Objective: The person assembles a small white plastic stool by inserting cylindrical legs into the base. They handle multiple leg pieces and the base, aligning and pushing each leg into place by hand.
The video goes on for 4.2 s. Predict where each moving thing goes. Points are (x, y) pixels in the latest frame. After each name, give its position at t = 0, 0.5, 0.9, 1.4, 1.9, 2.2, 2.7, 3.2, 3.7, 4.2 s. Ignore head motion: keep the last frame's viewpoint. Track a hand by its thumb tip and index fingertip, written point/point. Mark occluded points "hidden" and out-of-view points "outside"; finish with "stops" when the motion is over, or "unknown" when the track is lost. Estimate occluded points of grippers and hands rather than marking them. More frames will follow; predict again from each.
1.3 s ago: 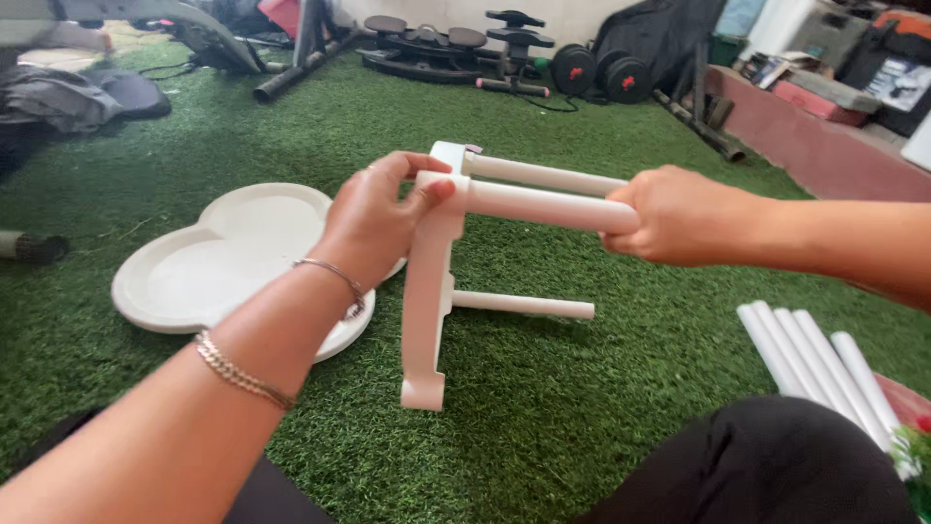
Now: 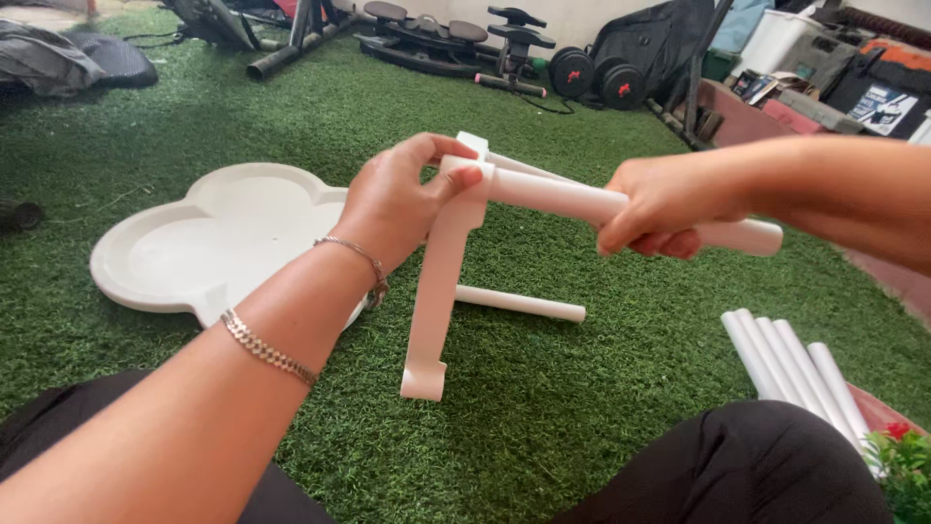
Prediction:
white plastic stool base: (442, 269) (443, 268) (437, 268) (441, 267) (451, 257) (451, 232) (466, 246) (509, 243) (532, 250) (495, 227)
white cylindrical stool leg: (633, 210) (613, 183) (587, 187) (624, 206) (622, 233) (582, 155) (564, 108) (571, 135) (612, 148) (589, 154)
left hand: (482, 173)/(465, 157) (467, 167)/(452, 151) (466, 161)/(455, 147) (471, 175)/(462, 161) (481, 244)/(423, 164) (448, 294)/(413, 233) (481, 160)/(430, 168) (505, 140)/(493, 133) (564, 168)/(534, 134) (523, 137)/(507, 111)
right hand: (611, 250)/(633, 242) (583, 219)/(597, 202) (595, 211)/(598, 210) (601, 250)/(620, 232) (584, 264)/(616, 263) (578, 189)/(600, 170) (604, 226)/(613, 198) (509, 293)/(536, 264) (609, 259)/(612, 226) (924, 432)/(918, 439)

